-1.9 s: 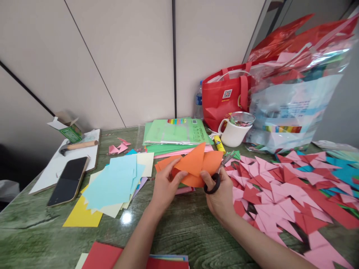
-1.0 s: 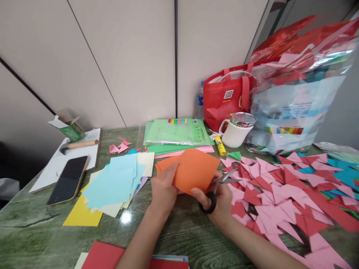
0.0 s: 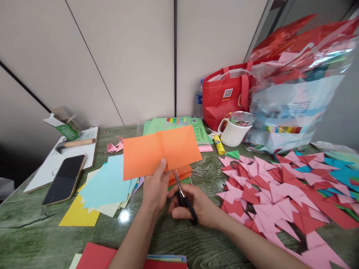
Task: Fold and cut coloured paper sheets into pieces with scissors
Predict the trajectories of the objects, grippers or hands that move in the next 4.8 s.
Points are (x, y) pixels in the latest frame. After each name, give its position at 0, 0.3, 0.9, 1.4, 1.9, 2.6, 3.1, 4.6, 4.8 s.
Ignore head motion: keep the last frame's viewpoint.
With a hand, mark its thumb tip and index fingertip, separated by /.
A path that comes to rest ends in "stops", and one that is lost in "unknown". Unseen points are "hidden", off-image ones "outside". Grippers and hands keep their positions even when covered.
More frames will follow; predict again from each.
black-handled scissors: (183, 197) (183, 196) (187, 193) (187, 192) (187, 192) (187, 191) stops
creased orange paper sheet: (162, 152) (167, 154) (168, 156) (167, 157) (167, 157) (167, 158) (167, 158) (171, 159) (171, 159)
left hand: (165, 159)/(162, 148) (171, 161)/(172, 154) (173, 164)/(174, 162) (175, 164)/(174, 163) (177, 165)/(173, 163) (176, 165)/(176, 165) (176, 166)/(177, 167) (179, 168)/(180, 169) (179, 168)/(180, 168)
right hand: (174, 223)/(172, 200) (175, 220)/(174, 202) (177, 209)/(175, 190) (176, 207)/(175, 191) (175, 206)/(176, 191) (174, 203)/(178, 194) (173, 201)/(177, 194) (175, 199)/(179, 185) (175, 199)/(179, 187)

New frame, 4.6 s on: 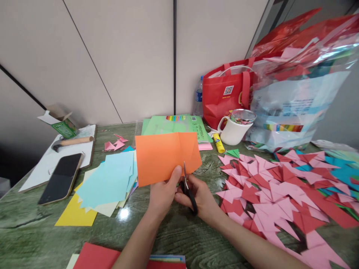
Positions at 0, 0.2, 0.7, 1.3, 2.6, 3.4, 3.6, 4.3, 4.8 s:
black-handled scissors: (187, 189) (187, 189) (188, 188) (188, 187) (190, 185) (190, 185) stops
left hand: (178, 167)/(179, 168) (178, 168)/(178, 168) (171, 163)/(166, 157) (170, 163)/(162, 156) (173, 165)/(166, 158) (173, 165)/(165, 157) (172, 165)/(166, 158) (173, 165)/(168, 159) (176, 167)/(171, 161)
right hand: (173, 199)/(178, 185) (173, 200)/(178, 186) (174, 195)/(178, 186) (173, 196)/(178, 186) (175, 191)/(182, 185) (175, 192)/(181, 185) (176, 189)/(182, 187) (176, 188)/(181, 187) (178, 187)/(179, 172)

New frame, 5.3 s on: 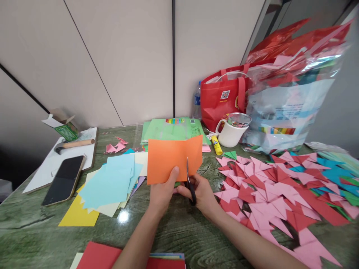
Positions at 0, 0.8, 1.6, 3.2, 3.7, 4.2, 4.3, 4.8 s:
black-handled scissors: (190, 184) (188, 181) (190, 182) (207, 169) (207, 173) (183, 192) (184, 191) (186, 189)
creased orange paper sheet: (175, 160) (174, 161) (175, 162) (173, 176) (169, 157) (157, 156) (160, 157) (165, 159)
left hand: (175, 167)/(172, 164) (173, 168)/(169, 163) (174, 169)/(166, 161) (167, 164)/(170, 165) (173, 164)/(171, 160) (165, 162)/(166, 163) (169, 165)/(170, 167) (173, 166)/(174, 166)
right hand: (177, 188)/(178, 175) (176, 186)/(179, 179) (177, 186)/(181, 180) (197, 165)/(194, 158) (193, 169)/(198, 161) (174, 204)/(172, 194) (176, 201)/(173, 192) (178, 197)/(176, 186)

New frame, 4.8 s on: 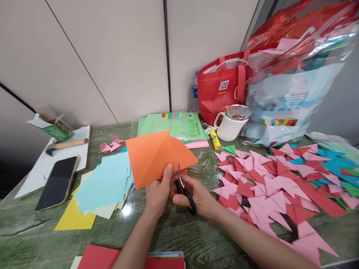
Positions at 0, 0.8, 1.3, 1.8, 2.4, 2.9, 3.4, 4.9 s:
right hand: (174, 200)/(173, 187) (174, 206)/(171, 187) (175, 207)/(171, 188) (174, 202)/(171, 186) (172, 202)/(172, 189) (172, 200)/(173, 190) (170, 199)/(173, 189) (173, 193)/(175, 182)

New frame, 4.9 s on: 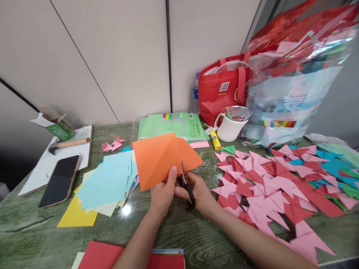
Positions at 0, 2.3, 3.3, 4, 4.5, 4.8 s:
black-handled scissors: (186, 185) (188, 181) (188, 180) (187, 181) (179, 189) (180, 188)
creased orange paper sheet: (167, 160) (175, 160) (177, 160) (179, 159) (142, 150) (108, 171)
left hand: (173, 168)/(174, 167) (178, 169)/(179, 175) (177, 169)/(179, 170) (178, 169)/(181, 173) (146, 160)/(143, 159) (121, 166)/(118, 166)
right hand: (173, 191)/(175, 181) (174, 186)/(178, 182) (176, 185)/(179, 185) (176, 183)/(180, 188) (170, 194)/(172, 192) (170, 191)/(173, 190)

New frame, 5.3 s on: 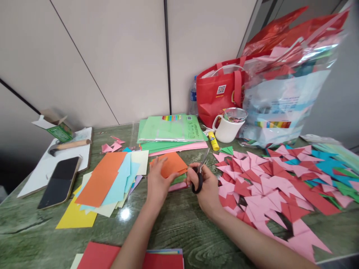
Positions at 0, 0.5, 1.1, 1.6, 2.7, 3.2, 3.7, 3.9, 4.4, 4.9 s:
black-handled scissors: (199, 173) (202, 172) (200, 173) (204, 172) (176, 194) (177, 192) stops
creased orange paper sheet: (171, 164) (172, 164) (166, 163) (175, 165) (149, 151) (155, 156) (159, 161) (160, 160) (161, 159) (162, 160)
left hand: (176, 172)/(169, 159) (163, 166)/(162, 157) (160, 162)/(158, 159) (184, 174)/(187, 178) (154, 157)/(148, 149) unknown
right hand: (190, 169)/(191, 168) (193, 167)/(195, 162) (191, 168)/(195, 157) (194, 168)/(195, 162) (168, 212)/(166, 197) (170, 208)/(170, 195) (171, 202)/(170, 191) (170, 200)/(169, 191) (170, 201)/(170, 190) (170, 204)/(168, 191)

